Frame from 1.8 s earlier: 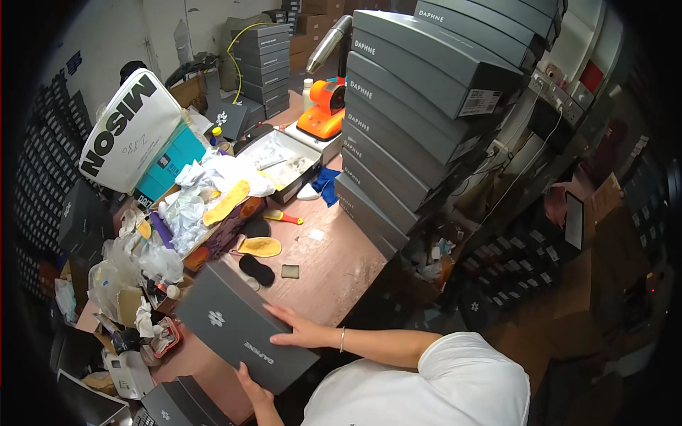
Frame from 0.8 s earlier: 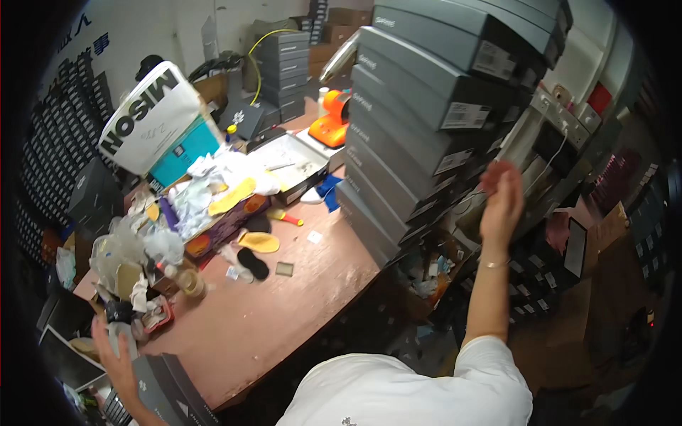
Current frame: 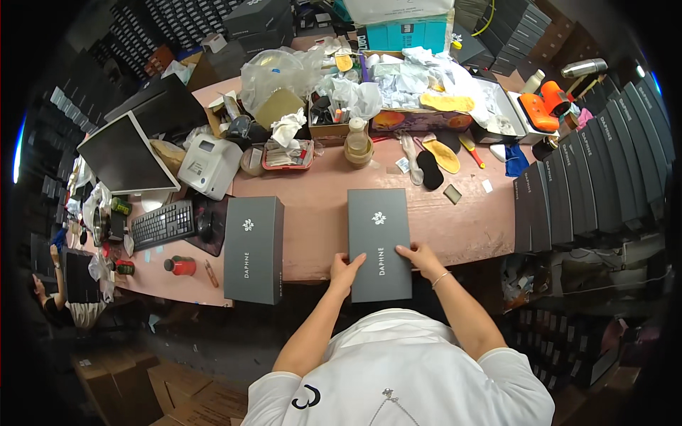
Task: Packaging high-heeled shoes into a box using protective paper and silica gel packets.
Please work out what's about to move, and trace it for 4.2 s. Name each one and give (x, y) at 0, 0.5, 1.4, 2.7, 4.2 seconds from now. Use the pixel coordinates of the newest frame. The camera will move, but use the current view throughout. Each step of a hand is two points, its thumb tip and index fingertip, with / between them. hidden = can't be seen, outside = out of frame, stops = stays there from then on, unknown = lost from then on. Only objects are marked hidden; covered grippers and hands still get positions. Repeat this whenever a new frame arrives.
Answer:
gray shoebox base: (379, 247) (387, 238) (393, 230) stops
gray shoebox lid: (379, 244) (388, 235) (309, 233) stops
black high-heeled shoe: hidden hidden hidden (360, 225) (366, 261)
white shoe wrapping bag: hidden hidden hidden (344, 252) (304, 216)
white ribbed foam sheet: hidden hidden (395, 217) (374, 217) (374, 217)
left hand: (362, 255)/(350, 253) (361, 244)/(361, 247) (405, 300)/(410, 283) (322, 251)/(334, 244) (342, 240)/(375, 242)
right hand: (397, 249)/(402, 249) (411, 236)/(412, 234) (376, 259)/(370, 250) (350, 284)/(342, 262) (372, 251)/(364, 238)

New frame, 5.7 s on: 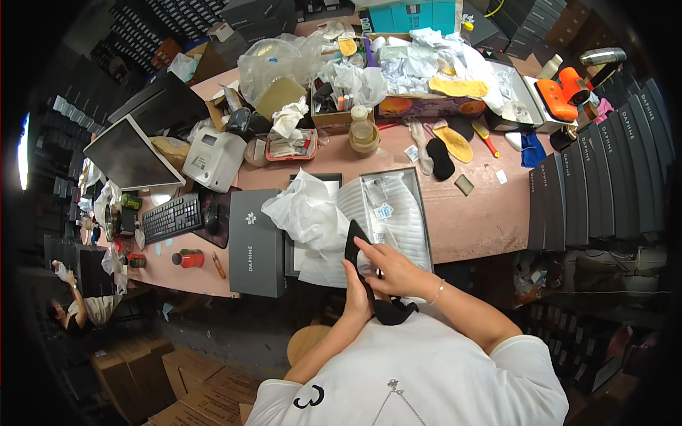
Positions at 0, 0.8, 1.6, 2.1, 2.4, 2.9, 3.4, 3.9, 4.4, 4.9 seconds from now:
black high-heeled shoe: (371, 277) (382, 273) (368, 277) (356, 269) (360, 270) (370, 283) (365, 276) (380, 271) (369, 266) (372, 271)
white toe insert: hidden hidden hidden (385, 213) (383, 207) (383, 207) (383, 207) (379, 205) (367, 260) (363, 251)
left hand: (341, 260)/(369, 251) (351, 256)/(375, 248) (334, 252)/(369, 250) (324, 253)/(357, 250) (325, 253)/(353, 243) (334, 233)/(345, 237) (329, 224)/(344, 228) (353, 251)/(377, 249) (347, 257)/(369, 251) (359, 262)/(368, 261)
right hand: (370, 277)/(359, 236) (370, 276)/(365, 233) (368, 270)/(366, 262) (383, 242)/(382, 232) (331, 254)/(338, 256) (338, 278)/(350, 280) (335, 281)/(353, 268) (390, 215)/(388, 202) (387, 273)/(380, 259) (371, 259)/(374, 252)

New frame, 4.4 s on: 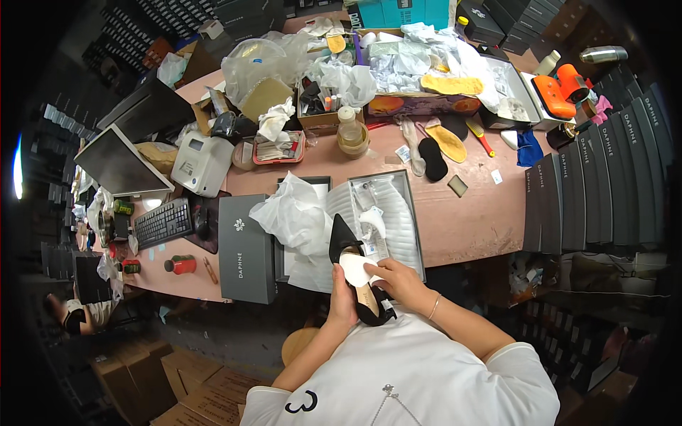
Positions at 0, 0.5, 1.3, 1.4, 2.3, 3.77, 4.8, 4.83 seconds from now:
black high-heeled shoe: (358, 273) (361, 278) (348, 281) (346, 279) (353, 277) (330, 259) stops
crumpled white tissue wad: (373, 220) (373, 220) (339, 263) (338, 261) (345, 259) hidden hidden hidden
left hand: (336, 265)/(358, 258) (348, 269)/(358, 267) (334, 271)/(353, 272) (329, 269)/(354, 269) (334, 265)/(361, 267) (339, 243)/(361, 231) (328, 236)/(357, 231) (328, 237)/(357, 233)
right hand: (376, 280)/(370, 265) (360, 266)/(364, 258) (359, 244)/(350, 218) (368, 229)/(366, 214) (354, 273)/(357, 264) (355, 321)/(352, 304) (356, 312)/(359, 306) (357, 312)/(360, 307)

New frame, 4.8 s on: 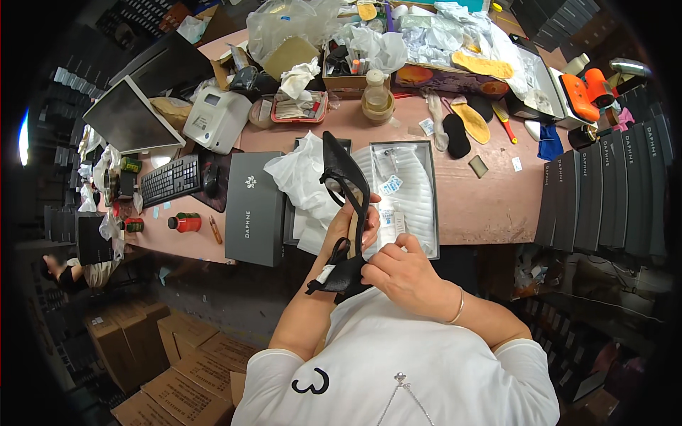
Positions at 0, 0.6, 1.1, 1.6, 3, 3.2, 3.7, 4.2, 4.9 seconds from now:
black high-heeled shoe: (346, 216) (335, 223) (354, 221) (342, 190) (342, 187) (330, 195) (325, 199) stops
white shoe wrapping bag: hidden hidden hidden hidden hidden hidden hidden (411, 188) (404, 210)
white ribbed foam sheet: (389, 199) (389, 199) (389, 199) (389, 199) (389, 199) (389, 199) (397, 191) (393, 201) (417, 210)
black sponge brush: (456, 136) (456, 136) (456, 136) (455, 133) (409, 207) (443, 148) (466, 135) stops
left hand: (347, 198)/(377, 197) (339, 207)/(368, 199) (343, 227)/(372, 225) (348, 188)/(354, 180) (343, 209)/(358, 206) (335, 202)/(335, 203) (413, 213)/(406, 208) (449, 248)/(450, 229) (398, 192)/(412, 197)
right hand: (370, 281)/(374, 275) (407, 238)/(409, 219) (368, 270)/(367, 264) (455, 144)/(461, 133) (423, 218)/(413, 203) (423, 182)/(429, 156) (430, 178)/(430, 174) (474, 190)/(468, 179) (423, 167)/(423, 155)

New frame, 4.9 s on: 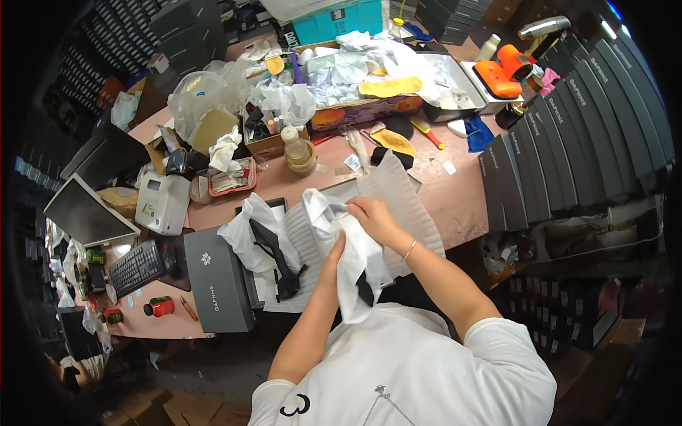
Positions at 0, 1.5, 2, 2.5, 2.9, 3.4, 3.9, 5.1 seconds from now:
black high-heeled shoe: (354, 261) (373, 223) (369, 215) (359, 214) (338, 270) (336, 284) (327, 280) (322, 292)
white shoe wrapping bag: (346, 250) (331, 201) (314, 185) (341, 209) stops
left hand: (338, 235)/(354, 235) (215, 154)/(232, 132) (235, 175)/(239, 156) (335, 239)/(334, 238) (314, 246)/(349, 256) (302, 269)/(338, 262) (289, 272)/(318, 260) (287, 285)/(319, 278)
right hand: (354, 206)/(353, 194) (391, 250)/(385, 235) (397, 235)/(388, 222) (391, 248)/(394, 223) (381, 239)/(368, 224) (338, 275)/(322, 244) (319, 283)/(309, 241) (343, 239)/(327, 224)

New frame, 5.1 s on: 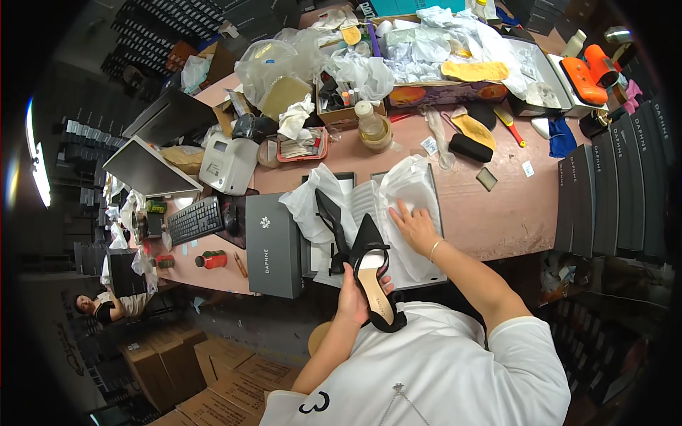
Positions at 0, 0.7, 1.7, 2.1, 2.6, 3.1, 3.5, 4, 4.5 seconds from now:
black high-heeled shoe: (374, 275) (365, 264) (365, 288) (377, 293) (376, 274) (371, 272) (382, 264) (374, 266) (380, 262)
white toe insert: (372, 260) (404, 208) (402, 211) (402, 211) (407, 210) (366, 259) hidden hidden hidden
crumpled white tissue wad: hidden hidden (398, 224) (398, 224) (398, 224) (397, 209) (375, 253) (367, 250) (375, 245)
left hand: (339, 262)/(374, 260) (332, 256)/(366, 250) (336, 238)/(350, 238) (351, 244)/(363, 245) (349, 266)/(382, 262) (363, 268)/(377, 269) (360, 258)/(385, 259) (352, 259)/(374, 257) (366, 255)/(384, 256)
right hand: (407, 223)/(393, 205) (404, 239)/(405, 227) (347, 311)/(348, 290) (365, 297)/(367, 296) (413, 224)/(413, 223) (403, 224)/(395, 214) (392, 256)/(382, 245) (405, 229)/(398, 212) (383, 268)/(376, 254)

